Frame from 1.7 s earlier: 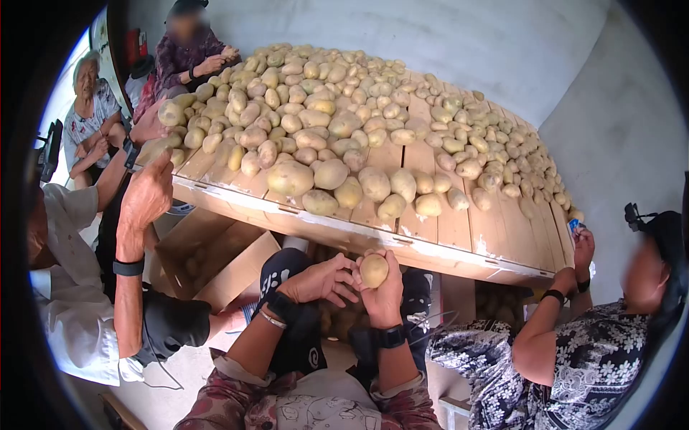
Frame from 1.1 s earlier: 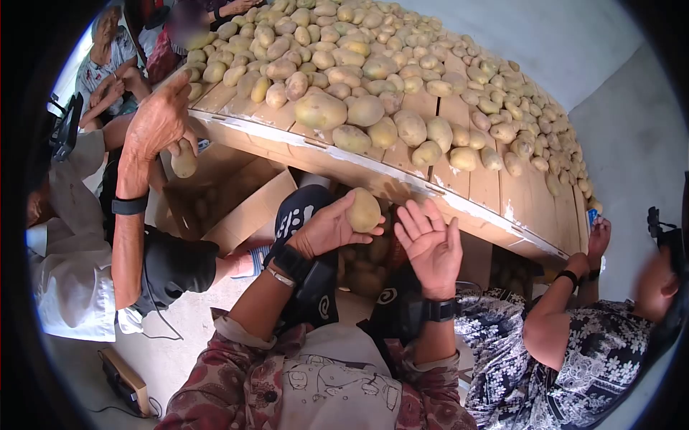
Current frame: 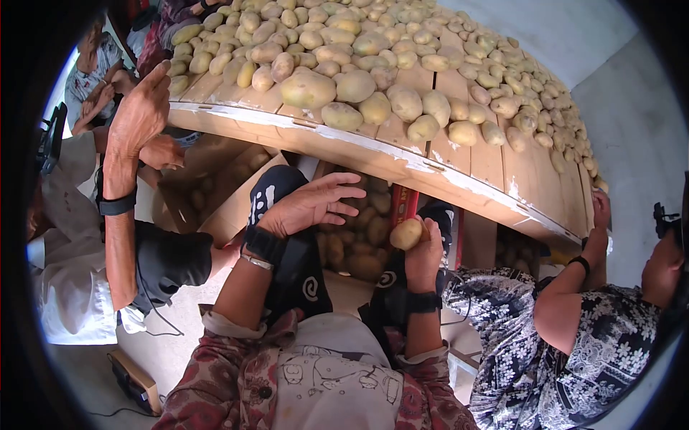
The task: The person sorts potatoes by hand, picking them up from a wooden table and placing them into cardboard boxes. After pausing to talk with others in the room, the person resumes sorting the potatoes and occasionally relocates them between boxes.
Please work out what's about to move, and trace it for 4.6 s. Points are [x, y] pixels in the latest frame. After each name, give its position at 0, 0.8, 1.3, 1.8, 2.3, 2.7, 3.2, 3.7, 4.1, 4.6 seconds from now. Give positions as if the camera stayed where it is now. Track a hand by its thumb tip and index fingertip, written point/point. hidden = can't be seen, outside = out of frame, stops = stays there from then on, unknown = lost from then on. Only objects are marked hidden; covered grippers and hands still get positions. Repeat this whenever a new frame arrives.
oblong greenish-yellow potato: [423, 128] [423, 128] [424, 126] [411, 200] [356, 194] [353, 193] [352, 221] [343, 249] hidden hidden
left hand: [342, 189]/[357, 181] [330, 186]/[346, 176] [330, 185]/[348, 176] [332, 188]/[350, 179] [341, 197]/[357, 186] [343, 208]/[354, 191] [342, 198]/[346, 195] [318, 176]/[330, 170] [316, 177]/[329, 171] [325, 180]/[338, 175]
right hand: [434, 226]/[427, 220] [434, 196]/[437, 193] [406, 130]/[437, 116] [432, 176]/[405, 166] [412, 184]/[384, 169] [411, 189]/[388, 179] [372, 209]/[352, 205] [355, 240]/[341, 236] [364, 236]/[359, 227] [441, 173]/[447, 162]

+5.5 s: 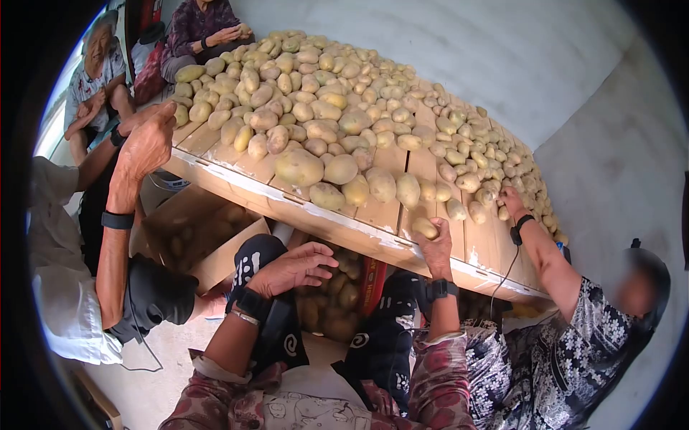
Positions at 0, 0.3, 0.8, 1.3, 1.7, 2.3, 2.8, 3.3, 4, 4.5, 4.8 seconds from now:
oval yellow potato: [425, 228] [387, 257] [346, 269] [335, 265] [333, 265] [339, 271] [315, 308] hidden hidden hidden hidden
left hand: [320, 258]/[330, 254] [328, 263]/[339, 259] [337, 266]/[350, 260] [326, 251]/[343, 255] [324, 253]/[339, 257] [329, 260]/[348, 256] [305, 251]/[324, 232] [281, 242]/[308, 227] [302, 246]/[327, 233] [303, 249]/[325, 238] [302, 247]/[323, 237]
right hand: [414, 233]/[431, 220] [406, 249]/[390, 237] [391, 262]/[365, 249] [386, 264]/[362, 254] [370, 266]/[359, 257] [365, 268]/[354, 256] [319, 303]/[312, 296] [330, 279]/[323, 271] [437, 250]/[437, 242] [446, 206]/[450, 179] [431, 195]/[431, 179]

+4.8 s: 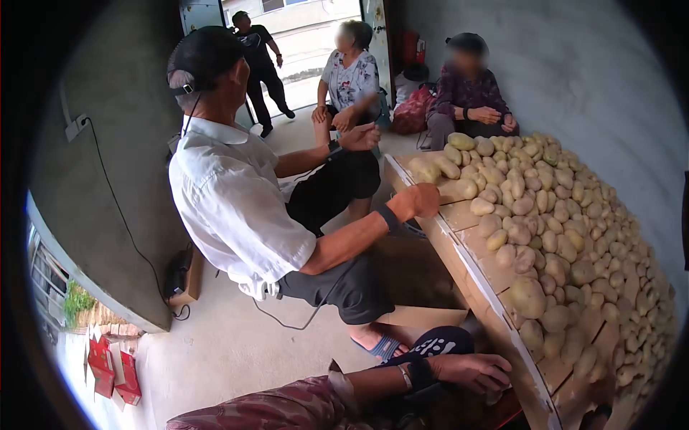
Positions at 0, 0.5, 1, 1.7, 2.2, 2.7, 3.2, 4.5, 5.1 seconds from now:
large pale potato: hidden hidden hidden hidden hidden hidden [491, 397] [475, 428] [449, 427]
left hand: [493, 372]/[509, 371] [495, 383]/[510, 382] [488, 390]/[503, 388] [491, 408]/[503, 403] unknown
right hand: [594, 376]/[604, 360] [595, 387]/[604, 377] [581, 410]/[594, 391] [575, 414]/[590, 398] unknown

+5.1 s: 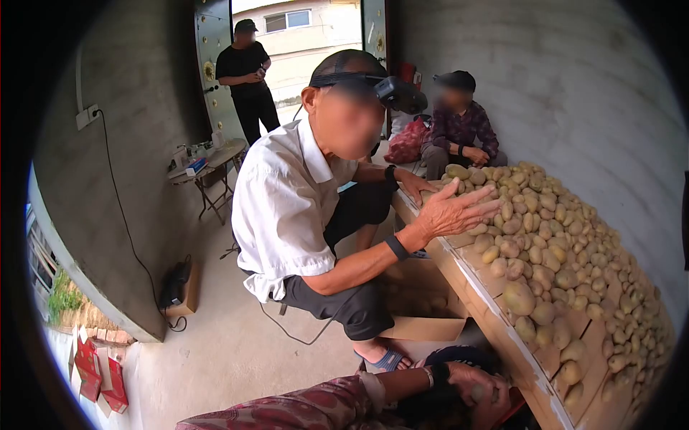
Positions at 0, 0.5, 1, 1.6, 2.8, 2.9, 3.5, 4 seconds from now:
large pale potato: [481, 391] [490, 378] [501, 382] [527, 403] [504, 413] [515, 411] [495, 384] [500, 376]
left hand: [483, 392]/[496, 396] [500, 355]/[497, 382] [504, 363]/[505, 387] [504, 370]/[508, 387] [505, 367]/[510, 385] [505, 369]/[510, 386] [509, 368]/[511, 382] [512, 364]/[515, 379]
right hand: [493, 386]/[498, 377] [496, 380]/[504, 365] [505, 384]/[507, 377] [548, 409]/[542, 391] [526, 415]/[521, 400] [533, 411]/[528, 397] [542, 407]/[548, 403] [577, 386]/[591, 382]

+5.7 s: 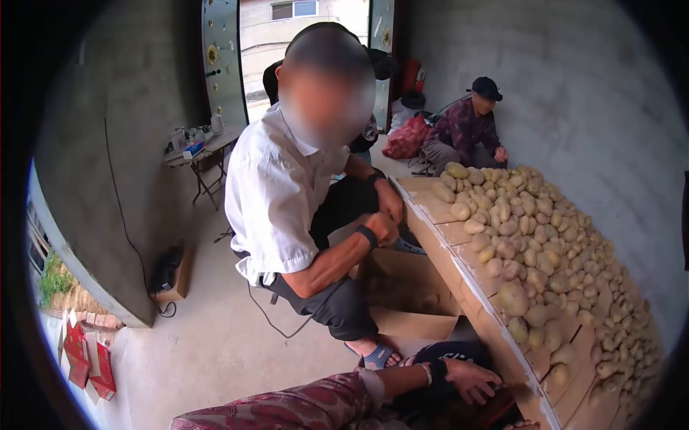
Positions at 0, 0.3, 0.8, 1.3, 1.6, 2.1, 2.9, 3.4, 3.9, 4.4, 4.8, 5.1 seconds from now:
golden-brown potato: [558, 377] [558, 377] [558, 377] [558, 377] [558, 377] [558, 377] [558, 377] [560, 367] [564, 386] outside outside outside

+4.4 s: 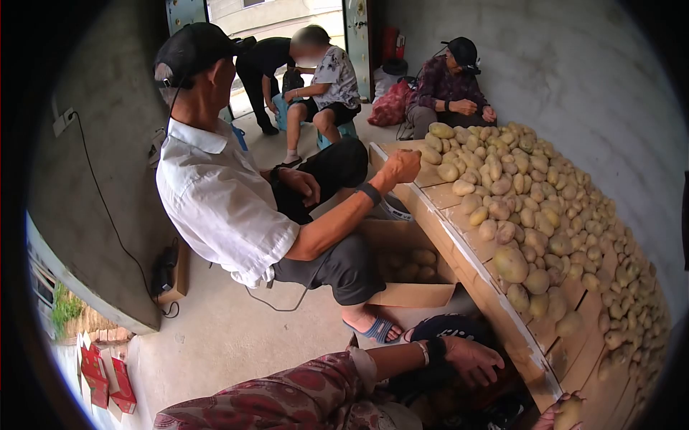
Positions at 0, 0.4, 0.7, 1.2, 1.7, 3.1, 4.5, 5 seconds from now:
golden-brown potato: [567, 415] [560, 418] [554, 418] [552, 417] [551, 417] [531, 417] [497, 399] hidden
right hand: [580, 429]/[583, 396] outside/[581, 402] outside/[574, 402] outside/[571, 402] outside/[572, 399] [554, 429]/[554, 399] [507, 408]/[505, 398] [517, 405]/[514, 403]

